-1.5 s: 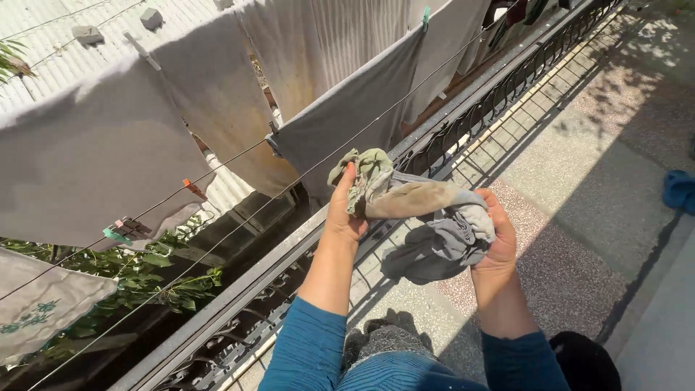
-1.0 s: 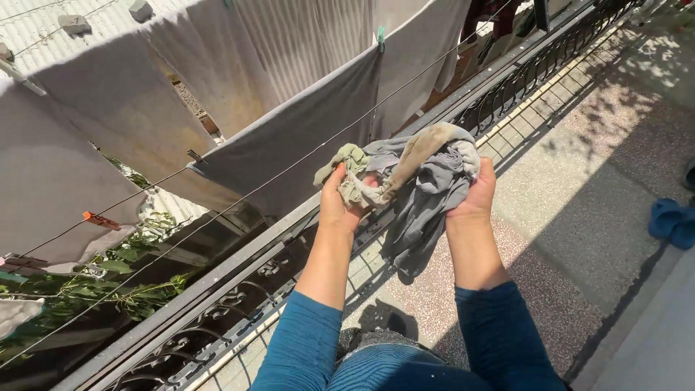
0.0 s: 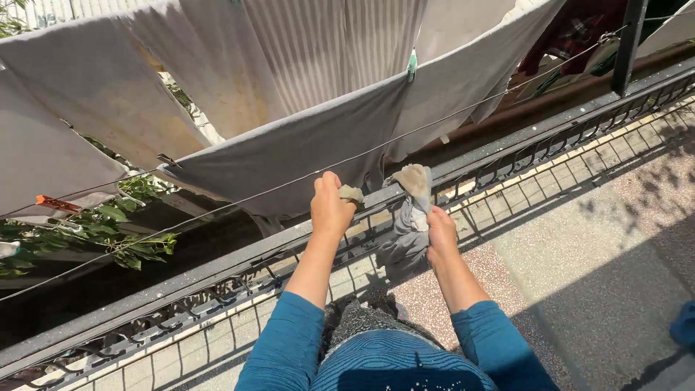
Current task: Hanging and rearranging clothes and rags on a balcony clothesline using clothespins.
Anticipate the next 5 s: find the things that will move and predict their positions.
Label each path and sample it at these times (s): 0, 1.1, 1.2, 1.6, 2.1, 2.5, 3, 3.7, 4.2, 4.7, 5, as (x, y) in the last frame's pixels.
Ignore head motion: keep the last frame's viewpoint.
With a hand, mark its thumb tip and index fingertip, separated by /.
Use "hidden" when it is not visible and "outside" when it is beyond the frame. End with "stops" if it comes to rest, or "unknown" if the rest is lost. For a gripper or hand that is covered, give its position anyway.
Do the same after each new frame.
pale green rag: (350, 194) (408, 186) (396, 199) (391, 194) (378, 202) (369, 204) (367, 205) (366, 206) (407, 216) stops
grey garment: (405, 245) (433, 246) (439, 255) (440, 245) (442, 245) (449, 242) (464, 227) (460, 227) (483, 215) (386, 194) (256, 163)
stained beige and blue-grey cloth: (415, 187) (422, 173) (425, 183) (426, 183) (431, 182) (427, 187) (431, 187) (433, 181) (459, 186) (507, 197) (507, 197)
left hand: (351, 202)/(337, 186) (398, 200)/(392, 194) (392, 199)/(387, 187) (391, 218)/(383, 188) (418, 214)/(423, 181) (413, 210)/(425, 184) (411, 206)/(417, 198) (417, 217)/(419, 204) (481, 196)/(456, 159) (341, 169)/(338, 162) (142, 147)/(152, 140)
right hand: (428, 216)/(422, 204) (438, 208)/(432, 191) (441, 209)/(435, 192) (439, 208)/(434, 191) (431, 215)/(429, 185) (450, 211)/(441, 192) (464, 195)/(463, 192) (475, 207)/(473, 194) (531, 176)/(486, 142) (422, 147)/(409, 143) (325, 56)/(319, 52)

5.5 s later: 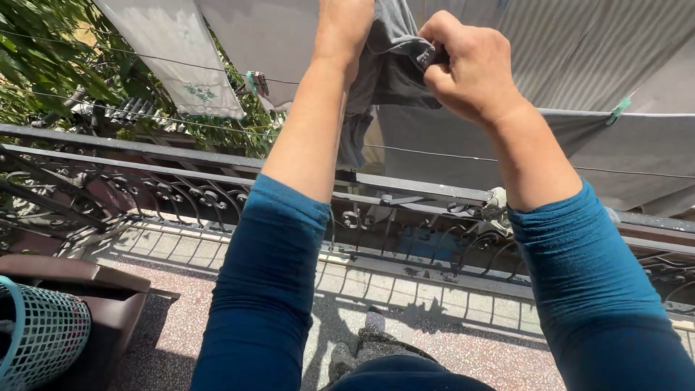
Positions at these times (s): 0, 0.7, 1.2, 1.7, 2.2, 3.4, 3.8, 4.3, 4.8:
grey garment: (386, 71) (394, 97) (378, 91) (363, 76) (355, 34) (378, 153) (393, 192) (365, 174) (360, 173)
left hand: outside (382, 41)/(360, 36) (298, 71)/(297, 53) (250, 31)/(249, 17) outside (341, 97)/(345, 102) (371, 143)/(375, 118) (282, 122)/(286, 100) (376, 131)/(379, 118)
right hand: (439, 58)/(430, 40) (453, 14)/(444, 17) outside outside outside (450, 131)/(447, 122) (445, 181)/(448, 167) (478, 161)/(478, 155) (423, 158)/(419, 137)

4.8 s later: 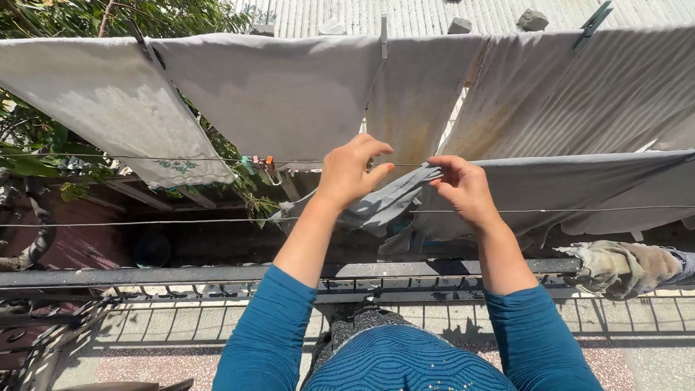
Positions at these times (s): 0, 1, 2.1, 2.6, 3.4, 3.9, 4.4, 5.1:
grey garment: (375, 209) (398, 217) (403, 222) (382, 219) (409, 215) (377, 236) (383, 227) (335, 225)
orange clothespin: (270, 165) (270, 165) (270, 165) (270, 165) (243, 192) (246, 217) (235, 210) (219, 200)
dark brown clothespin: (430, 156) (422, 159) (420, 177) (419, 183) (418, 215) stops
cluster of green, pink and brown clothespins: (253, 165) (253, 165) (253, 165) (253, 165) (253, 165) (224, 210) (157, 212) (174, 207)
left hand: (389, 167)/(388, 152) (418, 177)/(421, 173) (408, 178)/(410, 168) (344, 159)/(346, 151) (312, 220)/(312, 215) (285, 248)/(291, 237) (259, 218)/(260, 211) (227, 199)/(232, 189)
right hand: (438, 183)/(429, 163) (424, 165)/(421, 152) (425, 172)/(421, 169) (417, 183)/(416, 178) (297, 206)/(279, 196) (293, 211)/(288, 205) (188, 216)/(184, 202) (264, 183)/(262, 183)

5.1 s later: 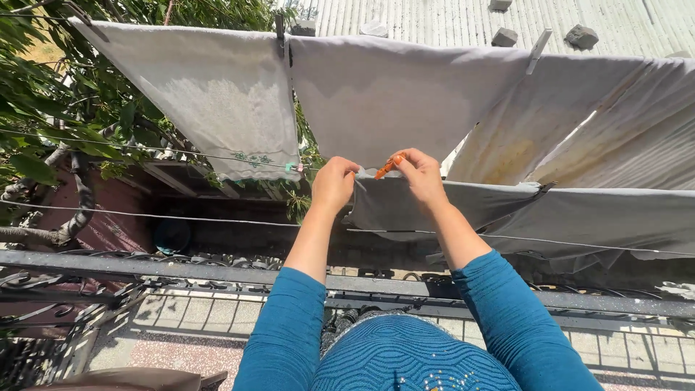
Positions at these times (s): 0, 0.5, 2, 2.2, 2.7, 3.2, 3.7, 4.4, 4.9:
grey garment: (418, 212) (457, 212) (394, 215) (394, 215) (394, 215) (394, 215) (394, 215) hidden hidden
orange clothespin: (388, 166) (360, 179) (380, 189) (380, 189) hidden hidden hidden hidden hidden
left hand: (348, 173)/(354, 164) (359, 187)/(357, 180) (627, 311)/(642, 307) (660, 323)/(673, 314) outside outside outside outside outside
right hand: (397, 159)/(391, 159) (362, 180)/(361, 175) (621, 312)/(627, 308) (669, 335)/(678, 323) (690, 339)/outside outside outside outside outside

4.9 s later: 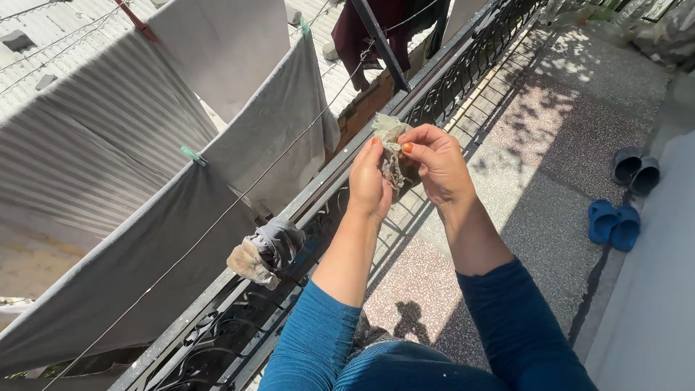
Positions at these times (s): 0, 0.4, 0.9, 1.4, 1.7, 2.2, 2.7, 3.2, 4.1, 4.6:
pale green rag: (392, 150) (404, 96) (418, 49) (427, 34) (429, 16) (425, 10) (453, 5) outside outside (404, 2)
left hand: (376, 140)/(392, 131) (396, 97)/(410, 97) (376, 46)/(398, 36) (405, 29)/(409, 39) (404, 24)/(404, 22) (404, 17)/(403, 12) (436, 4)/outside outside outside (387, 1)/(383, 6)
right hand: (404, 148)/(405, 141) (409, 108)/(405, 107) (473, 43)/(465, 44) (427, 35)/(422, 27) (432, 11)/(427, 5) (424, 19)/(425, 13) outside outside outside outside

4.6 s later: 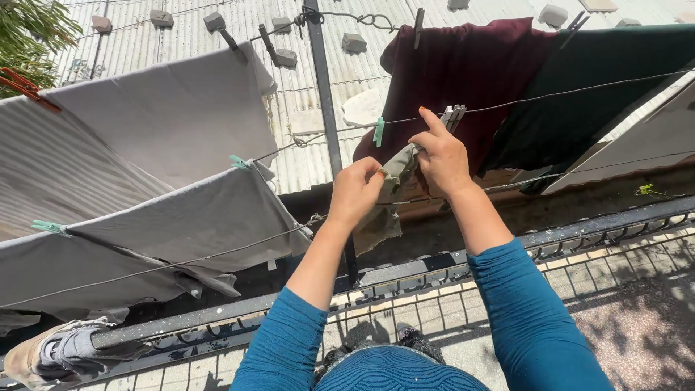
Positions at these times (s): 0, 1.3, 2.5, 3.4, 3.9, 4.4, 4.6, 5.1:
pale green rag: (389, 195) (447, 164) (399, 155) (427, 141) (446, 161) (450, 151) (445, 149) (407, 166)
mint green clothespin: (379, 131) (379, 131) (379, 131) (379, 131) (379, 131) (359, 135) (351, 122) (370, 122)
cluster of white clothespins: (452, 117) (570, 114) stops
left hand: (382, 173)/(379, 173) (427, 130)/(402, 98) (397, 86)/(399, 83) (401, 119)/(383, 83) (423, 155)/(411, 127) (420, 147)/(417, 122) (420, 133)/(384, 120) (345, 141)/(347, 117)
right hand: (423, 151)/(414, 142) (459, 126)/(459, 124) (451, 190)/(445, 186) (476, 98)/(484, 78) (395, 140)/(384, 137) (357, 140)/(351, 132) (351, 127)/(349, 116) (375, 118)/(370, 115)

